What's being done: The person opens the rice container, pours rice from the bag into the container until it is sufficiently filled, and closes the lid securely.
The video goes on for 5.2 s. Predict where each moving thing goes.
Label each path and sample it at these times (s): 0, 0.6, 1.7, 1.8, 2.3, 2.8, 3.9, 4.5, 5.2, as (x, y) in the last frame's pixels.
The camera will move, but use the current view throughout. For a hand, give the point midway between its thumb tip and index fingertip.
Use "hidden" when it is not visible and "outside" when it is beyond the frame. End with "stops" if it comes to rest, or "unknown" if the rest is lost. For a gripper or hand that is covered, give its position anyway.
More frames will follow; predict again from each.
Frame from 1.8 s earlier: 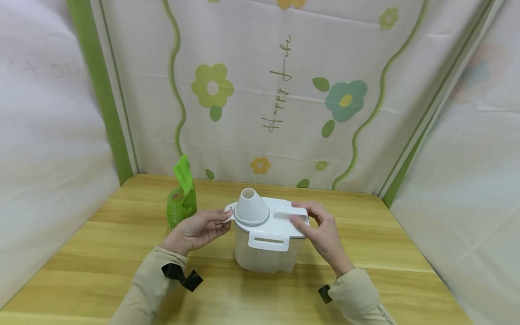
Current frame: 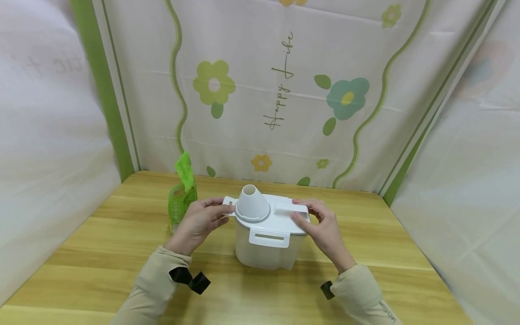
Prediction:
left hand: (230, 205) (230, 205) (242, 207) (244, 208) (248, 210) stops
right hand: (293, 213) (293, 213) (294, 214) (294, 214) (293, 214) (294, 212) (320, 219) (315, 219) (308, 218)

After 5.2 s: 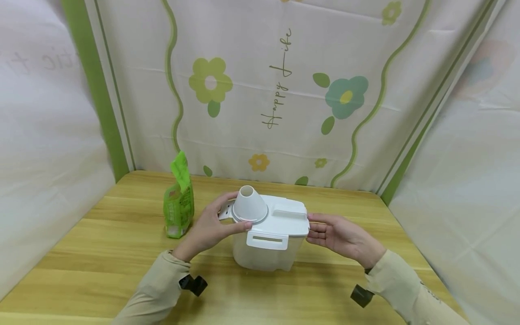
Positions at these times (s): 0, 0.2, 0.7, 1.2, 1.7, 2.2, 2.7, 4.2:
right hand: (307, 220) (307, 220) (305, 220) (305, 218) (306, 217) (309, 212) (309, 209) (311, 214)

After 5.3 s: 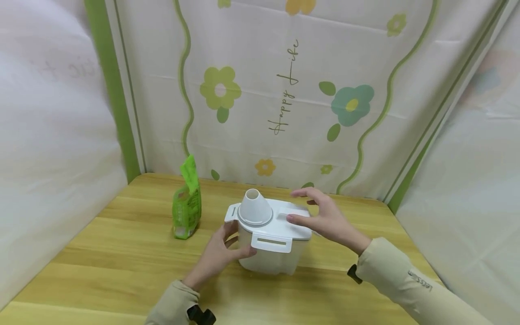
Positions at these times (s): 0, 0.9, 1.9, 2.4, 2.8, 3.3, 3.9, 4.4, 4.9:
white container lid with spout: (274, 220) (274, 220) (273, 221) (274, 220) (276, 212) (287, 200) (314, 187) (339, 196) (344, 217)
right hand: (289, 209) (286, 214) (282, 215) (283, 214) (287, 208) (301, 197) (327, 187) (351, 196) (355, 218)

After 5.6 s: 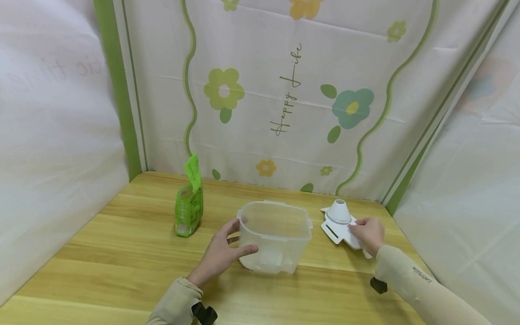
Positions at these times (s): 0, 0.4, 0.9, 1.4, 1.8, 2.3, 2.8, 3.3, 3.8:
right hand: (355, 229) (354, 232) (357, 228) (340, 222) (318, 230) (300, 233) stops

